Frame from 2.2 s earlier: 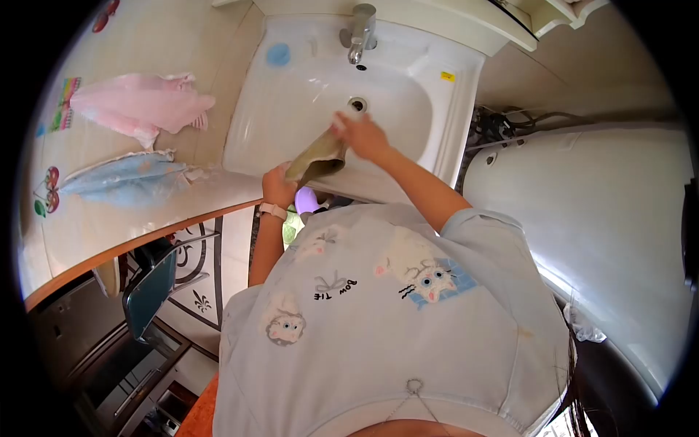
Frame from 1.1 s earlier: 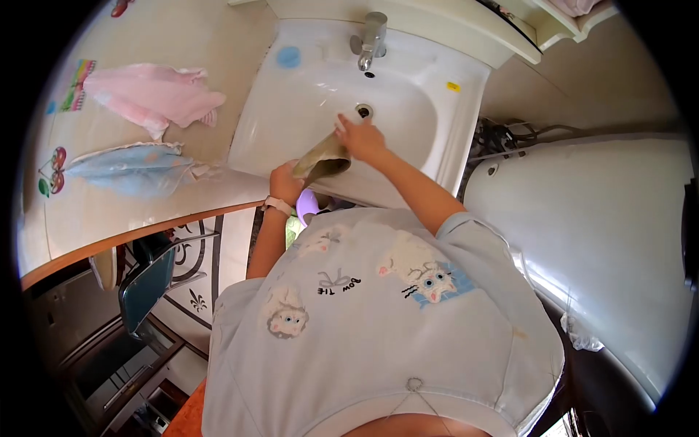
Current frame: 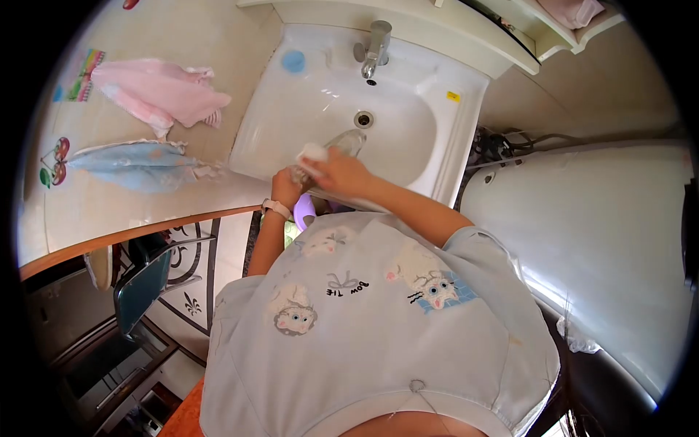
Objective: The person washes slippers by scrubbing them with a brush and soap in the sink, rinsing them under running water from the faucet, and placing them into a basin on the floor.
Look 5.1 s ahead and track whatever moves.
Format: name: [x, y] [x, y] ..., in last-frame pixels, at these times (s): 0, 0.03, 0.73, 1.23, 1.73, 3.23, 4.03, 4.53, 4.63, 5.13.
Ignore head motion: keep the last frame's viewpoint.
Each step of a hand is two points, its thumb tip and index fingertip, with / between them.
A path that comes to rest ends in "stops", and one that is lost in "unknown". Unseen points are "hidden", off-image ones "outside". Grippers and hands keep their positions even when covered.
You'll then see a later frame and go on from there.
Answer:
olive green slipper: [333, 155] [330, 157] [334, 151] [328, 157] [320, 120] [367, 113] [401, 134] [408, 140] [381, 141] [380, 124]
white and red scrub brush: [313, 156] [324, 147] [310, 154] [358, 154] [361, 135] [346, 138] [376, 118] [353, 133] [378, 125] [344, 134]
left hand: [304, 180]/[302, 171] [304, 181]/[301, 172] [309, 179]/[305, 169] [303, 181]/[299, 173] [310, 157]/[318, 149] [325, 119]/[333, 125] [342, 117]/[368, 126] [340, 115]/[375, 124] [326, 118]/[364, 126] [318, 113]/[357, 121]
right hand: [323, 172]/[314, 151] [325, 169]/[315, 148] [316, 172]/[309, 152] [359, 155]/[366, 136] [370, 121]/[351, 120] [358, 164]/[346, 132] [362, 142]/[367, 122] [358, 151]/[359, 128] [369, 149]/[374, 126] [343, 156]/[341, 131]

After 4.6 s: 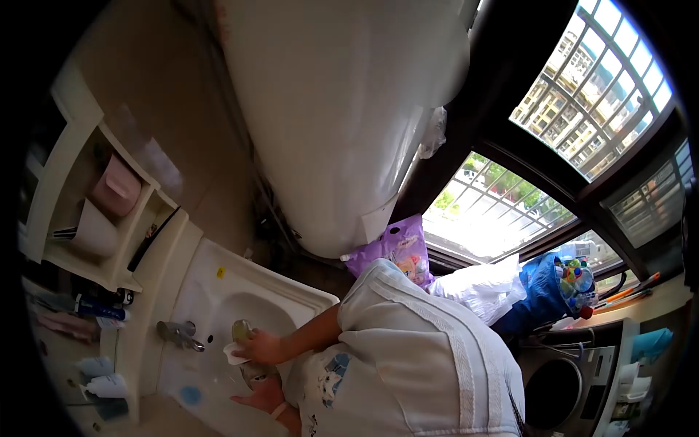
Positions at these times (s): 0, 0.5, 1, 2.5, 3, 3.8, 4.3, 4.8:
olive green slipper: [249, 352] [235, 350] [242, 379] [259, 393] [270, 388] [274, 391] [273, 387] [270, 386]
white and red scrub brush: [236, 352] [242, 380] [227, 368] [254, 374] [253, 393] [247, 399] [248, 383] [251, 372]
left hand: [230, 390]/[236, 364] [226, 394]/[234, 367] [230, 412]/[234, 379] [262, 389]/[261, 390] [275, 395]/[276, 395] [276, 383]/[272, 386] stops
right hand: [256, 361]/[237, 355] [260, 383]/[239, 383] [247, 373]/[227, 371] [259, 378]/[246, 369] [265, 395]/[249, 391] [266, 400]/[250, 401] [260, 383]/[248, 387] [266, 376]/[252, 374]

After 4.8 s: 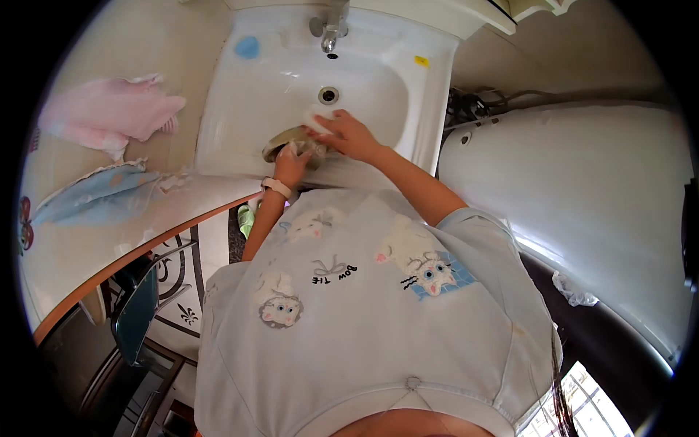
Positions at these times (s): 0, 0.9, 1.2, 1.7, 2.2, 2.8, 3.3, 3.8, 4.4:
olive green slipper: [300, 144] [309, 149] [320, 144] [312, 144] [304, 149] [309, 143] [303, 145] [309, 140] [316, 136]
white and red scrub brush: [319, 121] [325, 126] [306, 145] [345, 126] [324, 126] [303, 135] [330, 122] [348, 111] [292, 140]
left hand: [311, 151]/[301, 147] [303, 161]/[312, 154] [300, 156]/[309, 145] [302, 159]/[309, 152] [303, 160]/[309, 152] [299, 151]/[286, 129] [297, 153]/[286, 135] [300, 150]/[288, 135] [296, 157]/[281, 143]
right hand: [320, 142]/[315, 122] [325, 137]/[325, 116] [310, 163]/[304, 139] [346, 136]/[346, 116] [327, 139]/[323, 117] [306, 155]/[296, 132] [324, 132]/[325, 111] [340, 124]/[339, 106] [303, 153]/[290, 134]

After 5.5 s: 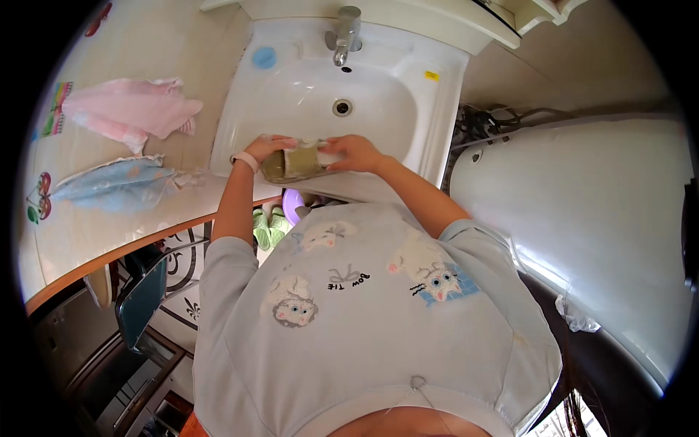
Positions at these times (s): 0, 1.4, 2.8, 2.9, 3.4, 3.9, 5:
olive green slipper: [297, 164] [325, 165] [328, 162] [330, 162] [329, 158] [332, 160] [345, 118]
white and red scrub brush: [329, 155] [332, 148] [341, 153] [341, 151] [339, 153] [343, 150] [369, 103]
left hand: [292, 144]/[293, 141] [316, 146]/[309, 135] [326, 146]/[305, 142] [325, 145]/[303, 138] [326, 143]/[304, 139] [326, 145]/[302, 137] [355, 139]/[353, 144]
right hand: [331, 168]/[322, 148] [331, 147]/[333, 148] [342, 156]/[337, 147] [335, 147]/[331, 143] [333, 150]/[332, 146] [341, 149]/[340, 148] [372, 100]/[366, 99]

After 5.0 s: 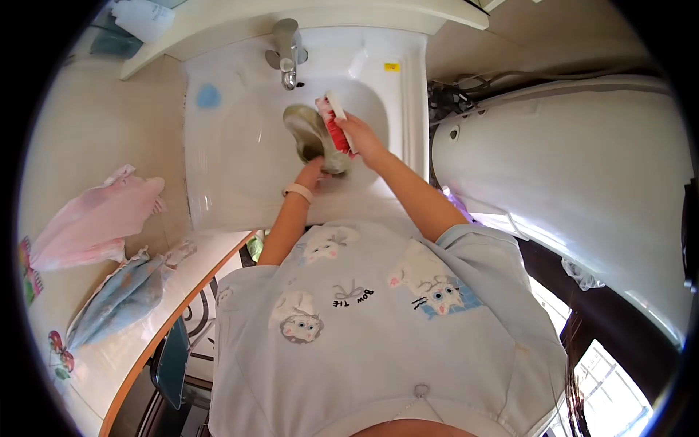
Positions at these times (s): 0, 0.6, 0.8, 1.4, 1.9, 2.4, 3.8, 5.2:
olive green slipper: [312, 138] [298, 159] [292, 166] [287, 174] [296, 171] [297, 159] hidden [302, 164]
white and red scrub brush: [335, 123] [319, 140] [305, 144] [288, 157] [313, 148] [315, 147] [316, 130] [326, 148]
left hand: [329, 159]/[328, 162] [295, 159]/[285, 143] [291, 163]/[279, 153] [288, 174]/[275, 163] [290, 175]/[280, 154] [308, 168]/[291, 134] [328, 149]/[306, 129] [308, 171]/[291, 166]
right hand: [338, 121]/[330, 118] [318, 142]/[315, 128] [307, 161]/[310, 133] [299, 163]/[298, 144] [312, 162]/[319, 143] [318, 154]/[318, 133] [316, 154]/[320, 120] [320, 164]/[325, 140]

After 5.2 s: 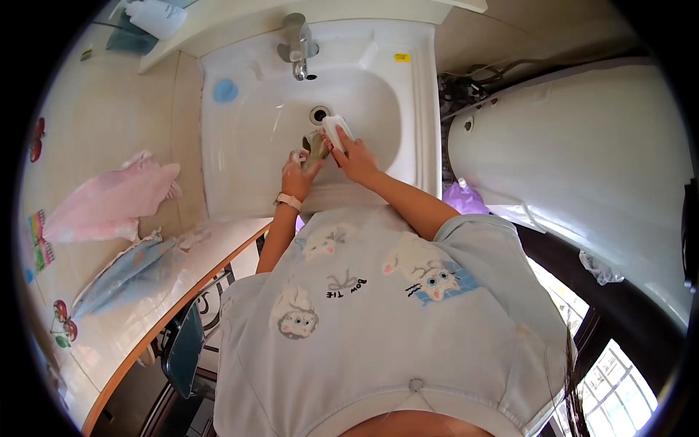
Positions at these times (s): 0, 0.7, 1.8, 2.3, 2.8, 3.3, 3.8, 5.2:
white and red scrub brush: [337, 135] [313, 155] [340, 134] [313, 145] [303, 151] [337, 126] [296, 148] [346, 123]
left hand: [320, 158]/[303, 154] [310, 172]/[293, 171] [292, 157]/[297, 156] [280, 156]/[292, 156] [276, 161]/[289, 156] [279, 151]/[291, 146] [278, 155]/[290, 149] [296, 157]/[284, 163]
right hand: [332, 151]/[337, 127] [323, 174]/[313, 151] [338, 148]/[340, 129] [314, 166]/[311, 141] [307, 173]/[303, 152] [328, 156]/[319, 133] [303, 162]/[301, 138] [340, 138]/[350, 120]

